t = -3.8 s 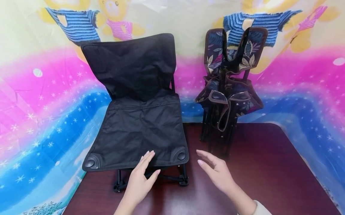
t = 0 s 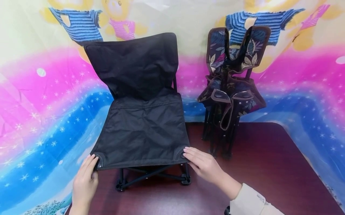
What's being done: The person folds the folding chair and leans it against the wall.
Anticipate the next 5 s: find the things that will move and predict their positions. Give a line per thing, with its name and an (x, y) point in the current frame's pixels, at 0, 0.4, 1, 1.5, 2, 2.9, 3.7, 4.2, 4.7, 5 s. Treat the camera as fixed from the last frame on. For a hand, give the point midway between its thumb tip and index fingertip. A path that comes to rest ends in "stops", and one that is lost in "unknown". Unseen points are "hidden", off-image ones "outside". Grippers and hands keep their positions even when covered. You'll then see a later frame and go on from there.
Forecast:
black folding chair: (143, 112) (144, 112) (144, 112) (145, 113) (145, 114) (146, 114) (148, 115) (149, 117) stops
left hand: (94, 163) (95, 161) (95, 161) (96, 161) (96, 160) (104, 155) (110, 150) (114, 147) (118, 145) (120, 144)
right hand: (187, 158) (188, 158) (188, 159) (187, 158) (187, 156) (184, 151) (182, 147) unknown

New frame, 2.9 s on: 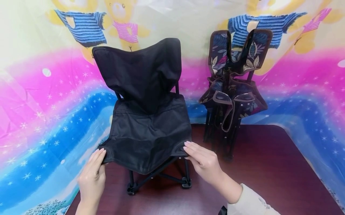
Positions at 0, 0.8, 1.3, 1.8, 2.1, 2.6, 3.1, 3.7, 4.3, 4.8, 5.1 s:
black folding chair: (149, 115) (150, 116) (152, 118) (153, 119) (154, 119) (155, 119) (157, 120) (157, 122) (157, 123) (157, 125) (157, 126)
left hand: (107, 155) (113, 150) (116, 147) (120, 145) (123, 144) (126, 144) (131, 141) (136, 140) (139, 140) (143, 141) (146, 142)

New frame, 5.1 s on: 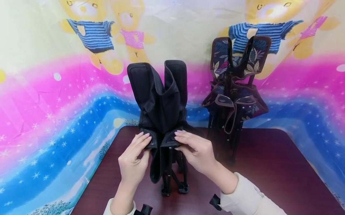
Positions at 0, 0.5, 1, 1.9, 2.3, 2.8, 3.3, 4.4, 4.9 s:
left hand: (152, 141) (155, 141) (158, 139) (156, 138) (155, 138) (151, 138) (145, 144) (152, 164) (155, 168)
right hand: (177, 142) (176, 142) (176, 140) (177, 139) (177, 139) (180, 141) (187, 143) (191, 159) (190, 163)

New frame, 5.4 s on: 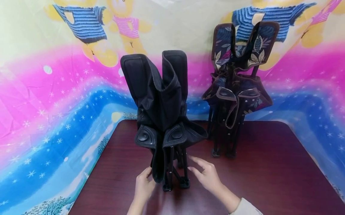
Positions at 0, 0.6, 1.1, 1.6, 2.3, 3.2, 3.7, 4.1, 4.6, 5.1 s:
black folding chair: (162, 121) (162, 121) (162, 121) (162, 122) (163, 119) (163, 112) (164, 107) (164, 106) (164, 103) (165, 99)
right hand: (190, 163) (191, 164) (188, 164) (186, 164) (186, 162) (185, 153) (185, 147) (185, 144) (184, 141) (185, 136)

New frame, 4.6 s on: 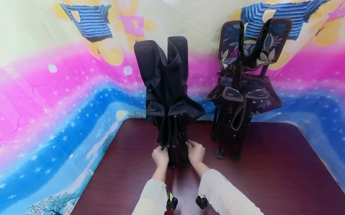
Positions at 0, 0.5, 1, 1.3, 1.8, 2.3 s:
black folding chair: (169, 103) (169, 98) (169, 95) (170, 93) (170, 91) (170, 90)
left hand: (170, 146) (171, 140) (170, 135) (170, 132) (171, 129) (170, 129)
right hand: (188, 141) (189, 136) (189, 133) unknown

